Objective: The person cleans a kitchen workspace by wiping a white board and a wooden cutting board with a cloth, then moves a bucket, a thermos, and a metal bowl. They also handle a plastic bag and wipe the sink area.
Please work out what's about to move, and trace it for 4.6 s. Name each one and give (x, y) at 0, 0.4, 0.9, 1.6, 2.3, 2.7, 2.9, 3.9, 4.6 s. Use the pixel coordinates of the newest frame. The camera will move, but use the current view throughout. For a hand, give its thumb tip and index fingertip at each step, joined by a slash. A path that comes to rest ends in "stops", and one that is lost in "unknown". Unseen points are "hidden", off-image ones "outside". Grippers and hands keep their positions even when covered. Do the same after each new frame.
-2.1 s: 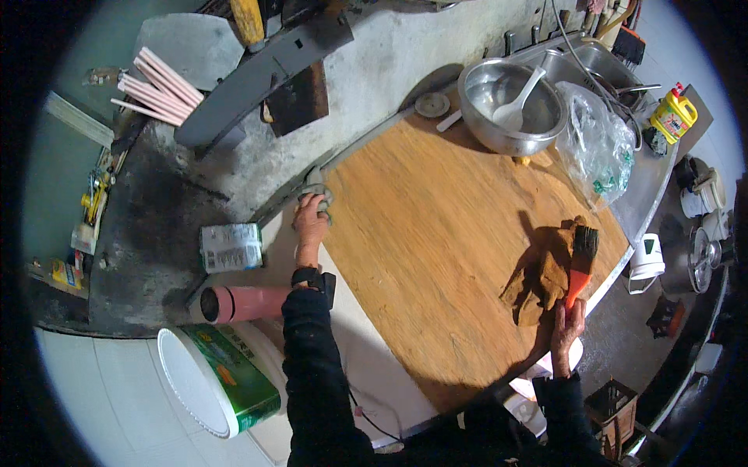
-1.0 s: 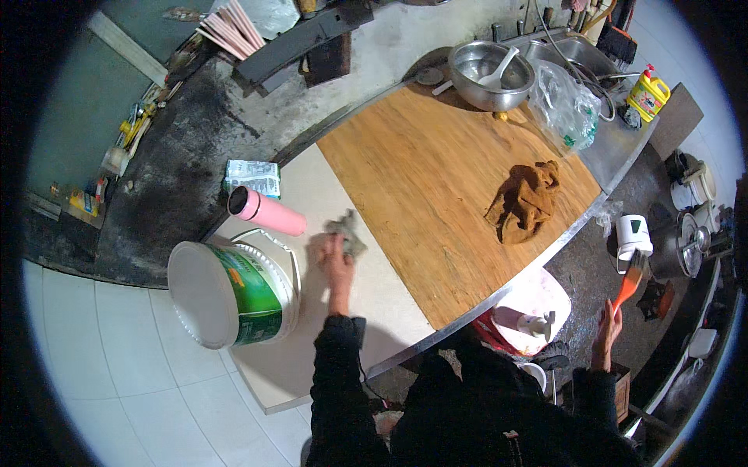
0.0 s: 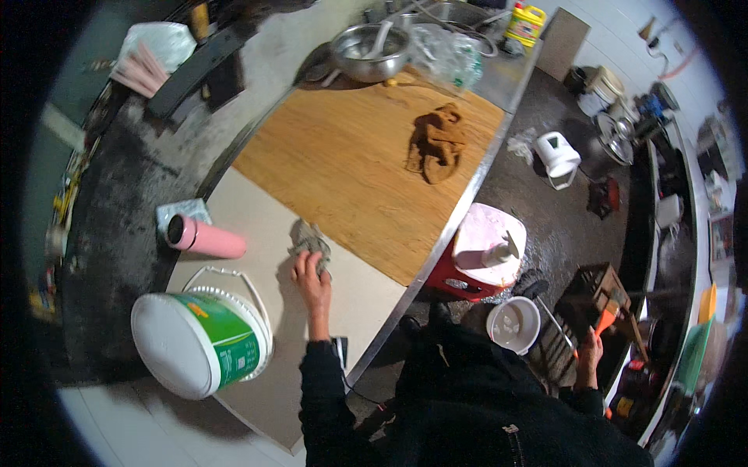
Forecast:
grey rag: (310, 242) (393, 306) (355, 272) (357, 257) (357, 257) (355, 259) (355, 261) (541, 212) (517, 83)
orange-handled paintbrush: (608, 315) (600, 308) (612, 342) (607, 354) (601, 380) (611, 364) (612, 369) (628, 320) (593, 135)
left hand: (323, 272)/(318, 254) (376, 331)/(378, 317) (359, 295)/(347, 274) (361, 274)/(346, 249) (357, 274)/(347, 249) (356, 275)/(346, 251) (355, 274)/(344, 251) (543, 211)/(535, 195) (575, 156)/(566, 155)
right hand: (591, 327)/(589, 335) (581, 330)/(579, 334) (588, 361)/(585, 367) (579, 371)/(576, 377) (574, 389)/(568, 395) (582, 375)/(577, 381) (584, 380)/(579, 386) (608, 342)/(608, 346) (593, 170)/(590, 173)

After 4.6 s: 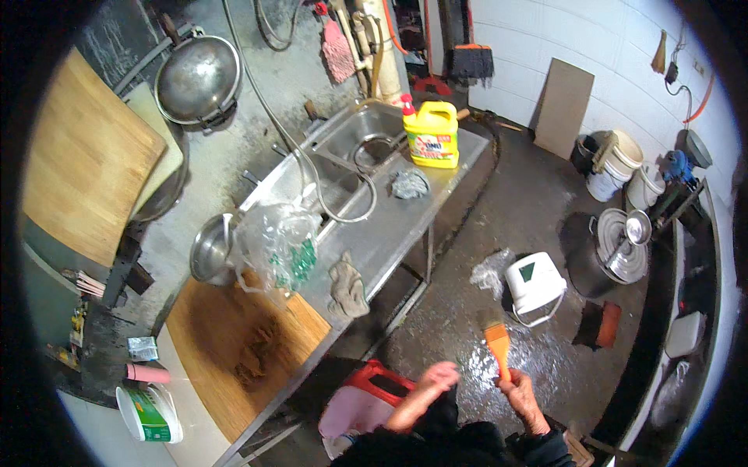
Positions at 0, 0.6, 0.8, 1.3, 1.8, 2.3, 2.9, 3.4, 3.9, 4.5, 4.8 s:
orange-handled paintbrush: (498, 342) (412, 274) (390, 243) (382, 239) stops
white bucket with dark green patch: (534, 284) (534, 284) (534, 284) (534, 284) (534, 284) (532, 285) (528, 281) (530, 301) (512, 350) outside outside
left hand: (451, 374)/(450, 363) (421, 301)/(422, 301) (387, 261)/(389, 264) (426, 289)/(418, 289) (490, 392)/(465, 390) (492, 388)/(464, 391) (499, 387)/(475, 389) (508, 330)/(492, 332) (494, 382)/(471, 383) outside outside
right hand: (497, 382)/(498, 380) (489, 352)/(485, 357) (546, 343)/(541, 336) (565, 330)/(569, 336) (544, 333)/(540, 332) (530, 312)/(533, 318) (546, 286)/(540, 289) (559, 307)/(555, 304) (545, 342)/(532, 328) outside (431, 466)/outside

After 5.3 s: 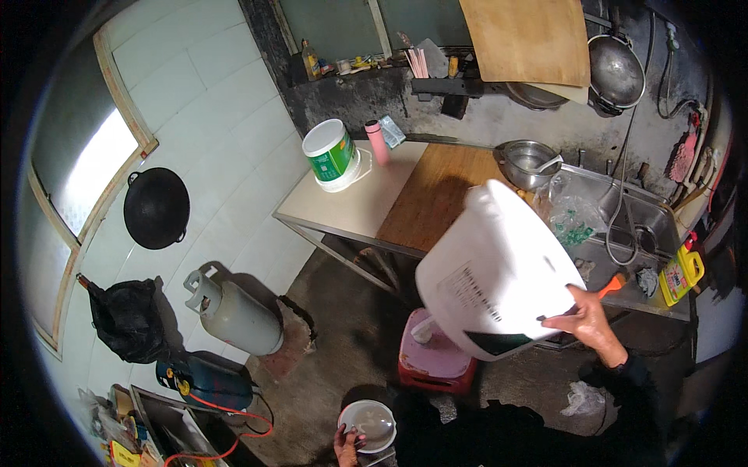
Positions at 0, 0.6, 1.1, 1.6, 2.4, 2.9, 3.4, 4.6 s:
white bucket with dark green patch: (499, 271) (408, 218) (359, 202) (316, 100) (315, 116) stops
white plastic ladle: (546, 165) (546, 165) (546, 165) (546, 165) (546, 165) (546, 165) (546, 165) (520, 166)
left hand: (349, 426)/(344, 423) (299, 361)/(301, 357) (271, 346)/(276, 341) (276, 327)/(279, 321) (314, 252)/(319, 246) (316, 242)/(323, 237) (345, 227)/(350, 222) (355, 238)/(356, 222)
right hand: (545, 327)/(549, 296) (442, 236)/(446, 226) (372, 212)/(377, 209) (299, 117)/(306, 96) (293, 114)/(285, 108) (339, 166)/(339, 159) (448, 207)/(459, 205) (517, 195)/(522, 198)

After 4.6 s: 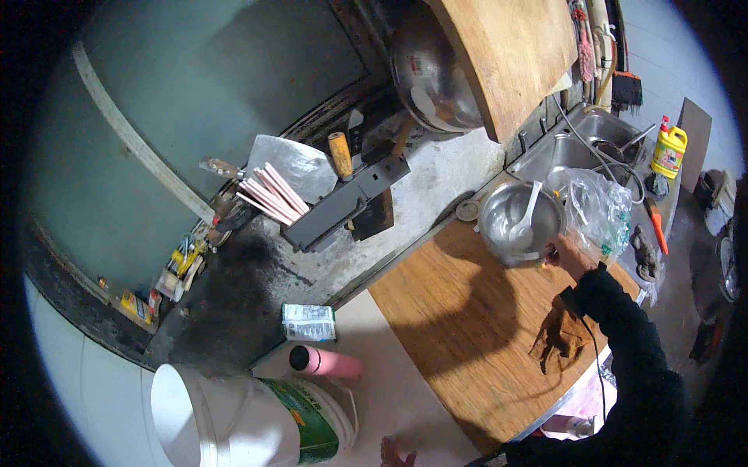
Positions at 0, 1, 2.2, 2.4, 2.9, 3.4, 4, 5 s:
stainless steel bowl: (520, 223) (392, 354) (385, 355) stops
white plastic ladle: (526, 219) (390, 336) (379, 335) stops
white rice paddle: (486, 212) (486, 212) (513, 217) (517, 247) (379, 369) stops
brown cloth: (562, 335) (562, 335) (562, 335) (562, 335) (562, 335) (570, 321) (564, 322) (471, 381)
left hand: (414, 451)/(395, 439) (413, 450)/(396, 435) (424, 450)/(407, 435) (417, 450)/(400, 431) (416, 442)/(403, 428) (433, 379)/(430, 365) (532, 313)/(527, 305) (450, 462)/(443, 452)
right hand: (546, 253)/(548, 248) (423, 360)/(420, 350) (486, 231)/(486, 227) (464, 247)/(462, 245) (369, 407)/(365, 391) (569, 322)/(573, 309) (563, 321)/(567, 312) (463, 408)/(456, 399)

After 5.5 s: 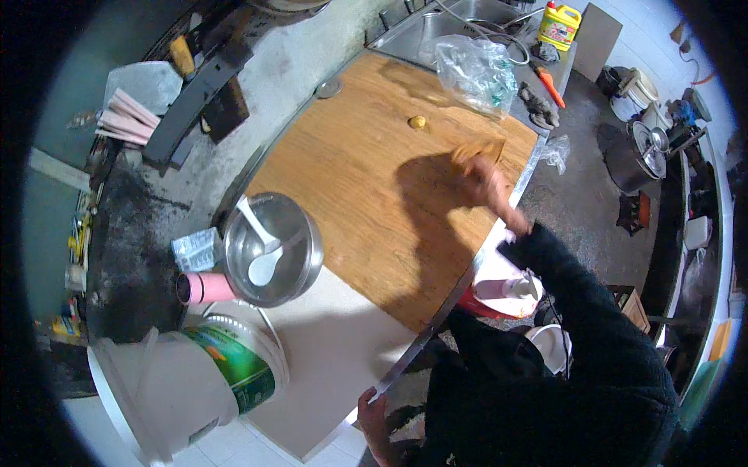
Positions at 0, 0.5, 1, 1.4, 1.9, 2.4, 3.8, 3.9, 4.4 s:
brown cloth: (477, 163) (415, 304) (326, 316) (365, 270) (366, 352) (410, 240) (392, 249) (394, 249) (392, 271)
left hand: (381, 398)/(369, 389) (378, 416)/(368, 408) (384, 434)/(375, 428) (383, 429)/(376, 423) (371, 424)/(363, 415) (380, 381)/(357, 359) (399, 277)/(374, 249) (400, 277)/(376, 251) (419, 274)/(391, 258)
right hand: (465, 180)/(465, 172) (431, 316)/(418, 310) (310, 354)/(296, 336) (376, 278)/(373, 259) (362, 384)/(350, 382) (408, 249)/(406, 234) (580, 411)/(578, 412) (585, 407)/(584, 408) (631, 306)/(626, 305)

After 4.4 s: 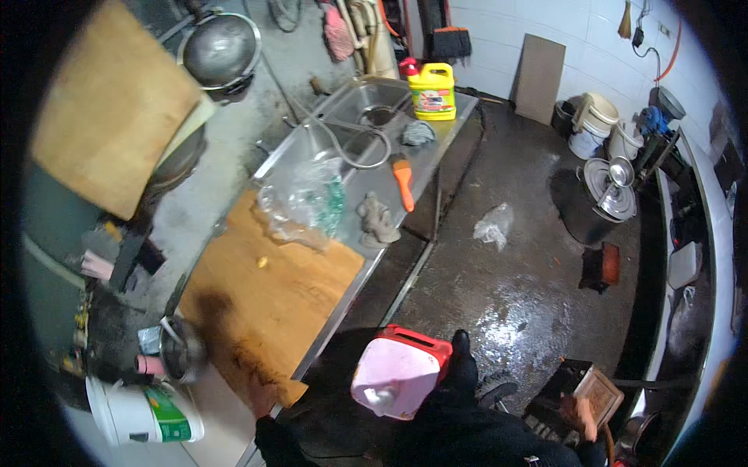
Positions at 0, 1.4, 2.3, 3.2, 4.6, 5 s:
brown cloth: (267, 372) (296, 322) hidden hidden hidden hidden
large clear plastic bag with green print: (300, 202) (534, 190) (546, 163) (547, 241) (579, 175) (566, 162)
small crumpled clear plastic bag: (493, 225) (493, 225) (493, 225) (496, 223) (523, 217) (550, 188)
left hand: (272, 379)/(257, 364) (563, 244)/(564, 227) (490, 185)/(488, 187) (488, 230)/(481, 213) (518, 224)/(518, 224) (544, 177)/(544, 175)
right hand: (573, 396)/(565, 397) (563, 220)/(554, 223) (585, 171)/(578, 172) (561, 266)/(558, 272) (571, 199)/(566, 207) (574, 182)/(567, 187)

